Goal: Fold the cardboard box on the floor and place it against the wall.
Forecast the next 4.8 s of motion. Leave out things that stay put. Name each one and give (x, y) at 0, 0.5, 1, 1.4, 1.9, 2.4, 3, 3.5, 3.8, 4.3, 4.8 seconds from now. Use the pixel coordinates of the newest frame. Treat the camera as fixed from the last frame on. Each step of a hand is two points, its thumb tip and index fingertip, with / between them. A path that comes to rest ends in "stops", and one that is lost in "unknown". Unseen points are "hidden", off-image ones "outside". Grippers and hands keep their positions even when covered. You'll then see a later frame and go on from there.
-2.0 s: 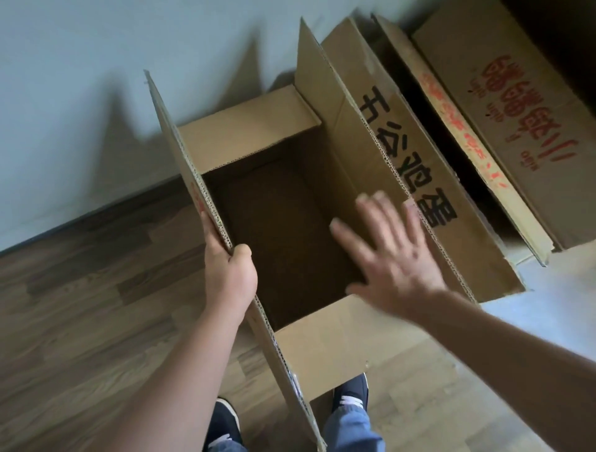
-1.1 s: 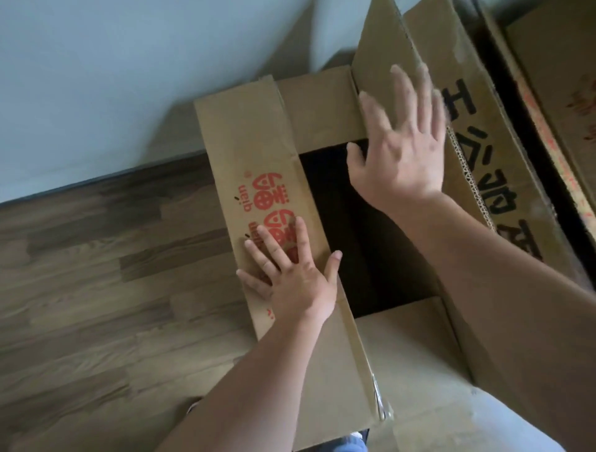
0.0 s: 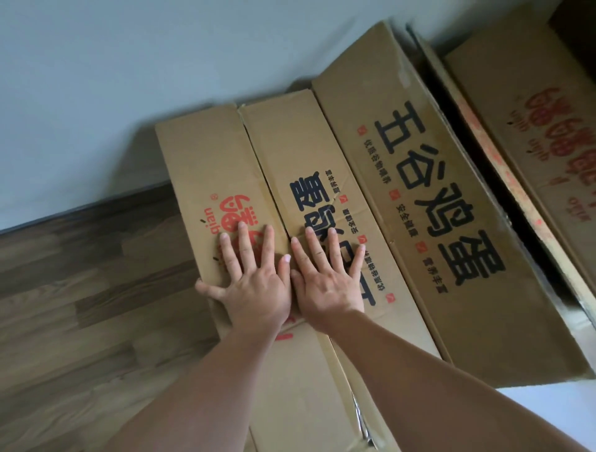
brown printed cardboard box: (293, 266) (295, 236) stops
left hand: (285, 255)/(269, 226) (241, 261)/(217, 210) unknown
right hand: (296, 267)/(296, 237) (266, 246)/(274, 187) unknown

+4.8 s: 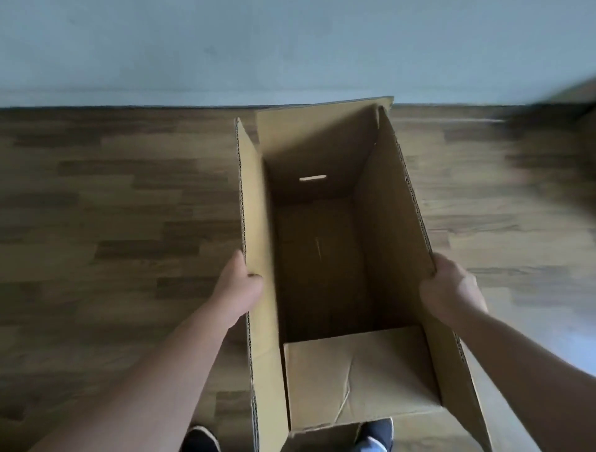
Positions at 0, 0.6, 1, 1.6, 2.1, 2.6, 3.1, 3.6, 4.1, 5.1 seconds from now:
brown printed cardboard box: (335, 270) (370, 284) (387, 269) (391, 278) (387, 296) (368, 291) (448, 268) outside outside outside
left hand: (249, 281)/(249, 266) (329, 233)/(313, 217) (311, 198)/(295, 173) (332, 198)/(319, 168) (389, 272)/(375, 236) (367, 273)/(324, 265) (522, 222)/(455, 221) outside unknown
right hand: (434, 282)/(421, 260) (418, 189)/(429, 163) (425, 149)/(416, 111) (411, 234)/(403, 206) (462, 245)/(485, 219) (398, 279)/(458, 260) (571, 233)/outside unknown

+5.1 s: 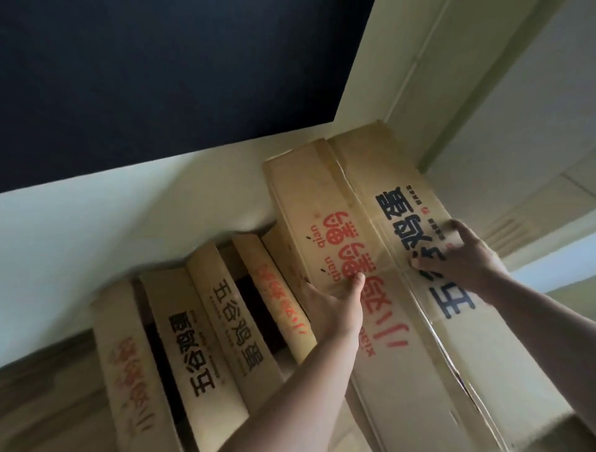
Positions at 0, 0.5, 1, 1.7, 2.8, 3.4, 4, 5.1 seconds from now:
brown printed cardboard box: (396, 289) (379, 245) (363, 249) (379, 246) hidden hidden hidden hidden
left hand: (359, 271)/(318, 281) (345, 233)/(314, 246) (340, 236)/(305, 247) (354, 219)/(313, 216) unknown
right hand: (410, 260)/(441, 227) (378, 222)/(385, 202) (365, 231)/(375, 212) (375, 204)/(376, 200) unknown

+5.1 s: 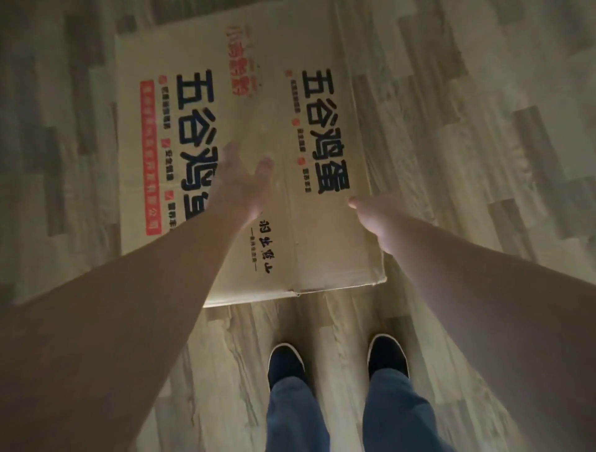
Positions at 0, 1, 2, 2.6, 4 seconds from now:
brown printed cardboard box: (247, 158) (432, 167) (396, 197) (432, 218) (403, 238)
left hand: (265, 151)/(234, 139) (289, 131)/(299, 88) (306, 147)/(305, 108) (410, 190)/(387, 136) (399, 239)/(337, 192)
right hand: (352, 199)/(369, 202) (257, 213)/(296, 256) (497, 10)/outside (463, 116)/(466, 93) (474, 238)/(531, 247)

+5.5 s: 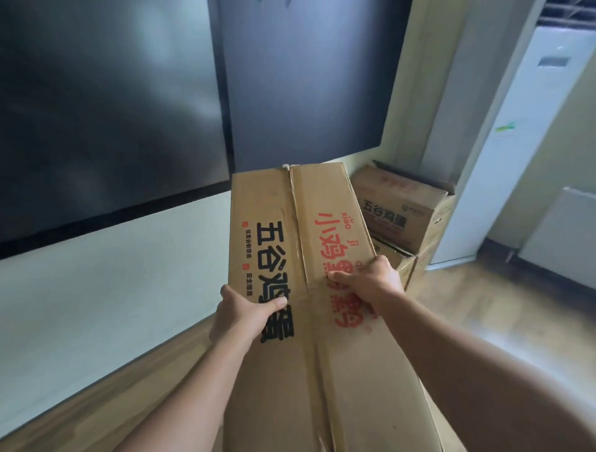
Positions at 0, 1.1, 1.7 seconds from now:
brown printed cardboard box: (312, 308) (390, 191) (376, 198)
left hand: (285, 298)/(236, 293) (382, 191)/(364, 203) (371, 202)/(357, 209)
right hand: (325, 270)/(359, 269) (392, 176)/(400, 170) (377, 190)/(382, 187)

